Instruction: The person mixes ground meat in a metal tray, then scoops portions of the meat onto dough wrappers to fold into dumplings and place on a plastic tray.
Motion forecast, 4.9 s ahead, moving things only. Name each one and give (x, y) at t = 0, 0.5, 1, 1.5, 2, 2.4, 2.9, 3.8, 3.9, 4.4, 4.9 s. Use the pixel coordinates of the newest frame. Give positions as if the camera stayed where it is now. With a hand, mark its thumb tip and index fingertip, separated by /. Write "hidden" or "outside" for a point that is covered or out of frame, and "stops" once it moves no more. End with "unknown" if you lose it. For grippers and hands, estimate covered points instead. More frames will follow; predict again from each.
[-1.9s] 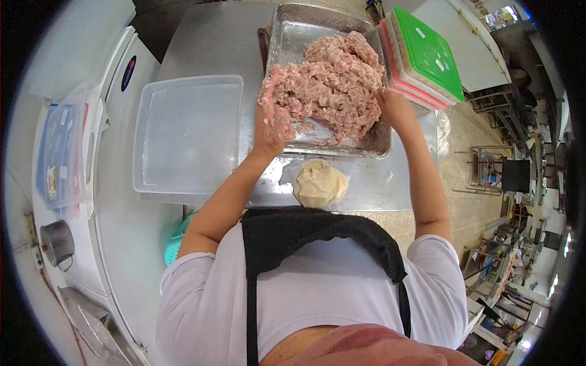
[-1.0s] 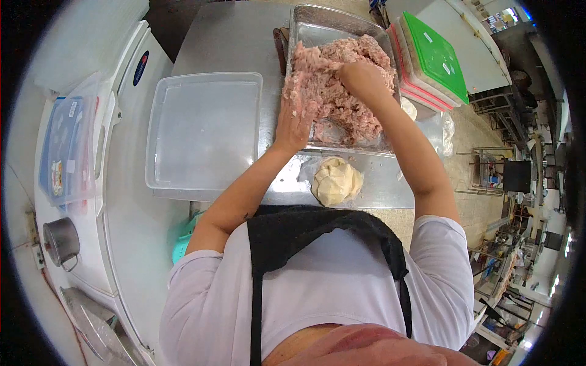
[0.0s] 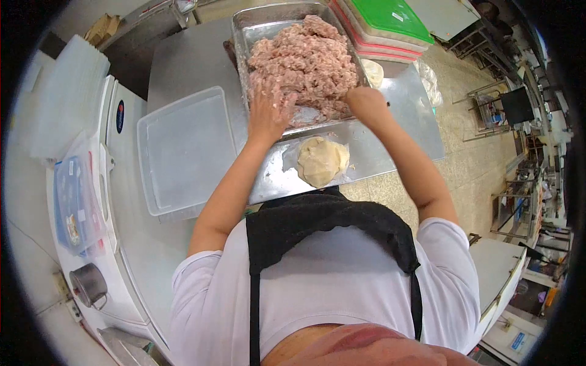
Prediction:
wooden-handled filling spatula: (342, 98) (352, 104) (360, 109) stops
left hand: (295, 96)/(280, 74) (302, 96)/(295, 83) (306, 91)/(293, 84) (324, 128)/(320, 117) (325, 180)/(319, 154) (321, 161)/(313, 142) (323, 156)/(318, 138) (330, 159)/(321, 140) (328, 155)/(320, 138) (286, 159)/(278, 153) (266, 145)/(264, 144)
right hand: (353, 99)/(355, 100) (369, 86)/(367, 84) (416, 74)/(393, 88) (398, 144)/(387, 141) (336, 161)/(326, 145) (349, 159)/(342, 146) (354, 150)/(352, 138) (355, 132)/(348, 124) (345, 147)/(337, 134) (332, 165)/(323, 146) (334, 161)/(326, 149)

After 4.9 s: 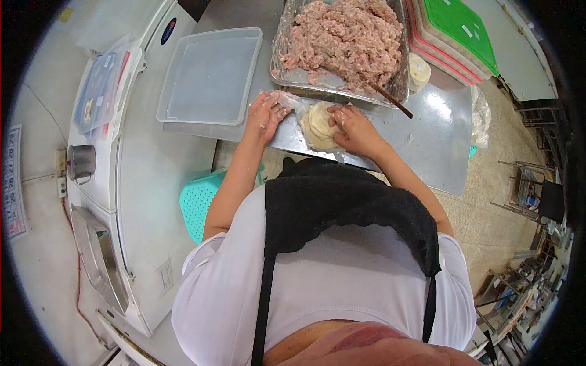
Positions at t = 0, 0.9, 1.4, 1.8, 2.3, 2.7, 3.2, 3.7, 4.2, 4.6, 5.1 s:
loose stack of dough wrappers: (320, 125) (341, 129) (372, 128) (370, 129) (365, 127) (367, 127) (373, 128) (390, 131) (375, 135) (325, 127) (327, 126)
thin clear plastic wrap: (292, 102) (316, 113) (351, 127) (347, 125) (336, 122) (328, 120) (316, 123) (317, 131) (286, 103) stops
left hand: (275, 91)/(275, 89) (323, 109)/(323, 103) (352, 122)/(353, 113) (347, 119)/(346, 111) (326, 106)/(327, 99) (325, 121)/(316, 104) (284, 112)/(285, 94) (318, 136)/(323, 116) (277, 106)/(284, 97) (290, 118)/(292, 106) (284, 115)/(289, 103)
right hand: (336, 133)/(333, 118) (344, 140)/(348, 105) (369, 121)/(371, 107) (374, 117)/(373, 107) (371, 121)/(377, 105) (375, 124)/(381, 107) (375, 127)/(396, 107) (404, 126)/(403, 117) (384, 130)/(388, 116) (337, 121)/(343, 100) (341, 111)/(338, 111)

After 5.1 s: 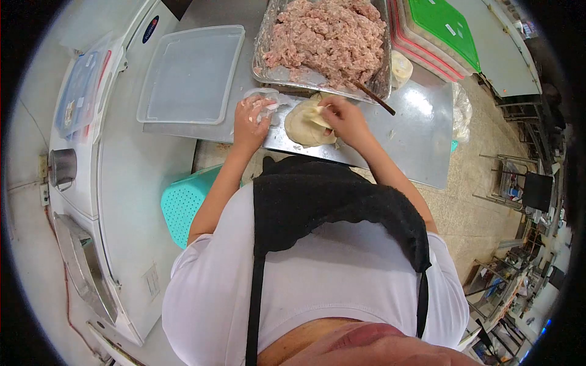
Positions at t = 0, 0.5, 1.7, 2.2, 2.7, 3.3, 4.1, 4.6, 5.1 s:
loose stack of dough wrappers: (309, 123) (315, 125) (323, 126) (310, 126) (320, 126) stops
thin clear plastic wrap: (266, 102) (300, 110) (291, 108) (269, 97) (352, 69) (341, 66) (371, 42) hidden hidden
left hand: (266, 113)/(271, 101) (304, 124)/(312, 106) (296, 126)/(299, 113) (262, 96)/(265, 85) (349, 72)/(355, 44) (312, 19)/(366, 36) outside/(363, 13) (345, 54)/(360, 78) (331, 51)/(354, 62)
right hand: (324, 108)/(321, 108) (332, 113)/(334, 98) (362, 129)/(361, 117) (328, 128)/(321, 110) (358, 74)/(353, 50) (341, 71)/(337, 46) (339, 66)/(343, 36) (350, 65)/(351, 72) (327, 78)/(323, 67)

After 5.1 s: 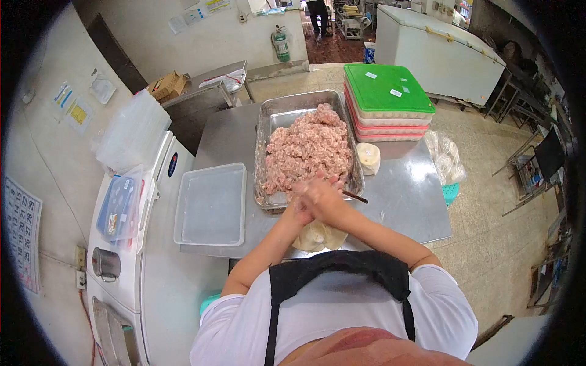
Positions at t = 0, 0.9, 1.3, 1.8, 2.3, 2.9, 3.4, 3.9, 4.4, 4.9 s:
thin clear plastic wrap: hidden (332, 175) (337, 175) (383, 186) (369, 219) (338, 223) (334, 234) (372, 306) hidden hidden
round dough wrapper for a dumpling: hidden hidden hidden hidden (317, 232) (282, 226) (269, 243) (265, 252) (286, 236) (295, 228)
left hand: (303, 172)/(323, 174) (318, 178)/(329, 182) (287, 168)/(330, 177) (295, 230)/(290, 226) (316, 226)/(309, 222) (273, 217)/(278, 213) (265, 236)/(273, 232) (263, 249)/(267, 242) (286, 237)/(288, 232) (339, 224)/(337, 218)
right hand: (303, 196)/(298, 189) (311, 213)/(315, 209) (328, 173)/(330, 165) (380, 201)/(385, 185) (362, 227)/(367, 216) (336, 226)/(335, 217) (328, 229)/(327, 225) (369, 296)/(370, 297) (342, 265)/(340, 261) (354, 196)/(354, 192)

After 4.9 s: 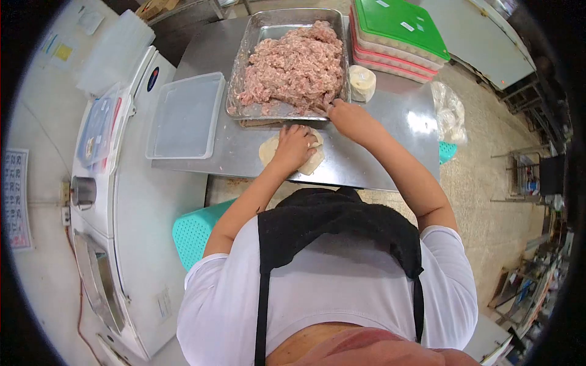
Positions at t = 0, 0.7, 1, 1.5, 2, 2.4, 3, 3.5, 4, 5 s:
wooden-handled filling spatula: (330, 103) (321, 105) (320, 97) (312, 89) (309, 113) (315, 107) (259, 110) (276, 69) (280, 79) (296, 61)
round dough wrapper for a dumpling: (260, 143) (276, 131) (223, 115) (221, 134) (214, 104) (215, 84) (204, 87) (234, 73) (237, 71) (254, 61)
left hand: (314, 147)/(314, 139) (278, 134)/(283, 128) (220, 111)/(220, 108) (221, 132)/(220, 128) (209, 97)/(215, 95) (211, 78)/(218, 72) (204, 86)/(211, 83) (219, 63)/(238, 59) (209, 53)/(242, 51) (238, 37)/(262, 41)
right hand: (335, 117)/(337, 113) (328, 103)/(330, 104) (331, 91)/(335, 88) (329, 80)/(336, 81) (320, 108)/(325, 109) (336, 98)/(342, 101) (269, 111)/(274, 112) (277, 69)/(275, 79) (282, 85)/(289, 79) (305, 68)/(311, 63)

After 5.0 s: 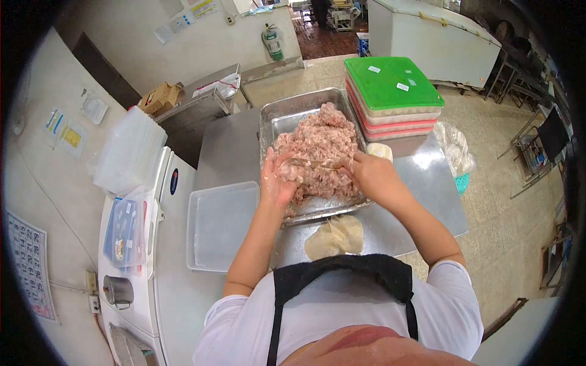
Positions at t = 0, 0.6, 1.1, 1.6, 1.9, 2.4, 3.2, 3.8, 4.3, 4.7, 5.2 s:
wooden-handled filling spatula: (330, 165) (327, 164) (334, 185) (343, 168) (335, 171) (313, 179) (340, 171) (347, 181) (358, 179) (359, 181) (353, 204)
round dough wrapper for a dumpling: (289, 170) (282, 158) (299, 183) (298, 174) (293, 172) (285, 175) (250, 191) (249, 183) stops
left hand: (268, 146)/(290, 147) (297, 164)/(282, 140) (313, 195)/(315, 179) (312, 178)/(310, 165) (311, 177)/(304, 170) (301, 183)/(291, 169) (253, 191)/(235, 173) (259, 214)/(252, 203) (301, 232)/(297, 228) (349, 242)/(349, 235) (319, 219)/(319, 218)
right hand: (342, 172)/(344, 165) (344, 168)/(342, 167) (346, 187)/(342, 179) (357, 178)/(355, 173) (351, 174)/(350, 167) (330, 187)/(327, 178) (350, 181)/(348, 179) (355, 182)/(354, 176) (372, 173)/(376, 173) (374, 176)/(378, 177) (363, 200)/(367, 199)

